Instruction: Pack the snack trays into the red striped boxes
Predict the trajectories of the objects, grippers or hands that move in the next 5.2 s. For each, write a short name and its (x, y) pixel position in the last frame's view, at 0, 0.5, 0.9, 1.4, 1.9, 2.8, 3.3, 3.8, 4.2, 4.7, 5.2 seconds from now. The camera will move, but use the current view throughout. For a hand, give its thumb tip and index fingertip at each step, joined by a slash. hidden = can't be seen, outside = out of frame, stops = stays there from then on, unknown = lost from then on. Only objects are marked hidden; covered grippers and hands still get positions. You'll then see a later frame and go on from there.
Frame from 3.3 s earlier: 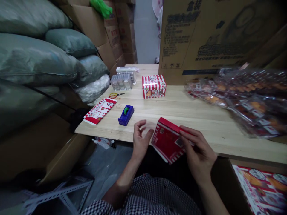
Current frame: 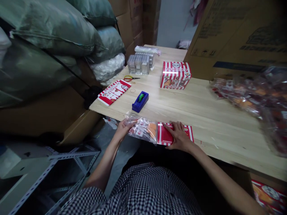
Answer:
red striped snack box: (174, 134) (172, 134) (174, 133) (173, 134) (175, 132) (202, 130) (199, 129) (180, 166) (178, 161) (176, 162) (178, 166)
clear wrapped snack tray: (142, 128) (142, 123) (140, 127) (148, 128) (156, 124) hidden hidden (181, 153) (179, 150) hidden hidden
left hand: (136, 124)/(135, 120) (134, 120)/(133, 116) (132, 125)/(132, 120) (149, 127)/(150, 123) (153, 123)/(154, 119) (189, 132)/(192, 123) (188, 121)/(189, 125) (172, 146)/(176, 145) (175, 142)/(176, 142) (174, 145)/(177, 140) (171, 152)/(176, 149)
right hand: (168, 147)/(164, 124) (165, 144)/(165, 124) (165, 142)/(166, 122) (165, 144)/(165, 123) (165, 140)/(170, 120) (222, 140)/(218, 125) (211, 130)/(209, 130) (196, 155)/(192, 149) (195, 153)/(188, 147) (188, 153)/(187, 147) (192, 160)/(187, 156)

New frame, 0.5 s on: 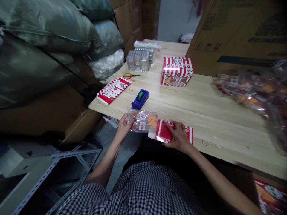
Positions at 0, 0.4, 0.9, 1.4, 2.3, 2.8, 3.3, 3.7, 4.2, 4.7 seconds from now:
red striped snack box: (173, 133) (174, 133) (174, 133) (176, 132) (205, 132) (201, 130) (180, 168) (179, 163) (177, 163) (179, 167)
clear wrapped snack tray: (142, 122) (140, 126) (148, 127) (157, 124) hidden hidden (182, 153) (180, 150) hidden hidden
left hand: (134, 120)/(132, 115) (132, 125)/(132, 119) (149, 126)/(151, 122) (153, 123)/(154, 119) (191, 133)/(194, 123) (189, 122)/(191, 125) (173, 147)/(177, 146) (176, 142)/(176, 142) (174, 145)/(178, 139) (172, 152)/(177, 150)
right hand: (166, 143)/(165, 123) (165, 141)/(167, 121) (166, 143)/(166, 122) (165, 140)/(171, 119) (227, 142)/(222, 125) (214, 131)/(212, 131) (198, 155)/(193, 149) (196, 154)/(189, 147) (189, 153)/(189, 147) (194, 160)/(188, 156)

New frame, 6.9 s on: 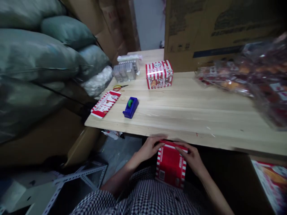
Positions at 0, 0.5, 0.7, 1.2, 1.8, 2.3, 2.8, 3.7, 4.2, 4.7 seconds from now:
red striped snack box: (171, 164) (172, 163) (173, 162) (173, 147) (173, 125) (169, 123) (233, 146) hidden hidden hidden
red striped snack box: (106, 104) (106, 104) (106, 104) (106, 104) (106, 104) (106, 104) (106, 104) (106, 104) (105, 104) (144, 120)
left hand: (162, 142)/(165, 135) (128, 109)/(126, 112) (126, 109)/(126, 111) (124, 117)/(124, 119) (170, 122)/(157, 108) (168, 124)/(163, 111) (215, 177)/(247, 190) unknown

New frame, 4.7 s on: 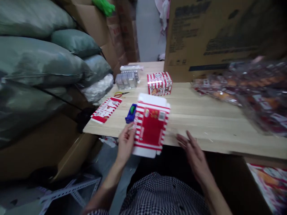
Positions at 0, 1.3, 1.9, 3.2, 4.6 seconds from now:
red striped snack box: (151, 125) (179, 158) (174, 163) (175, 167) (178, 170)
left hand: (134, 128)/(133, 122) (169, 143)/(168, 134) (165, 139)/(164, 136) (168, 139)/(164, 134) (171, 145)/(173, 144)

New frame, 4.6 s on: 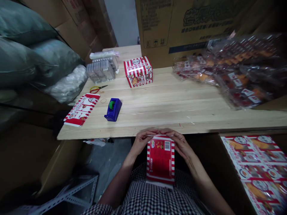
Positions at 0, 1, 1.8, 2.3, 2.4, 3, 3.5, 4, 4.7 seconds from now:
red striped snack box: (161, 160) (162, 159) (162, 165) (165, 152) (166, 151) (167, 152) (164, 144) (162, 142) (165, 155)
left hand: (154, 137)/(156, 136) (158, 133)/(160, 134) (154, 145)/(159, 140) (121, 117)/(112, 111) (114, 115)/(107, 113) (106, 113)/(108, 116) (110, 123)/(112, 125) (155, 140)/(146, 123) (156, 138)/(157, 126)
right hand: (171, 136)/(168, 136) (169, 133)/(164, 132) (172, 146)/(166, 142) (172, 135)/(170, 132) (174, 135)/(172, 131) (176, 139)/(175, 133) (174, 139)/(173, 134) (167, 151)/(161, 147) (174, 139)/(172, 136)

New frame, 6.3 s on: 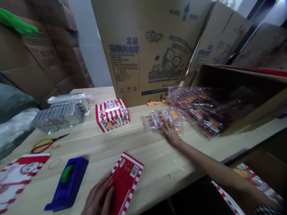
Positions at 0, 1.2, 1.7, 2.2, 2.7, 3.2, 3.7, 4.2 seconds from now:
red striped snack box: (124, 182) outside (124, 197) (135, 212) (137, 209) (133, 211) (136, 209) (136, 206)
clear wrapped snack tray: (165, 121) outside outside outside outside outside outside outside
clear wrapped snack tray: (155, 121) (152, 136) stops
clear wrapped snack tray: (175, 126) (178, 147) stops
left hand: (111, 192)/(113, 179) outside outside outside outside outside outside outside/(90, 214)
right hand: (167, 132)/(159, 123) outside outside/(106, 194) outside/(117, 208) outside/(118, 205) outside/(119, 202) outside/(120, 199) outside/(120, 201)

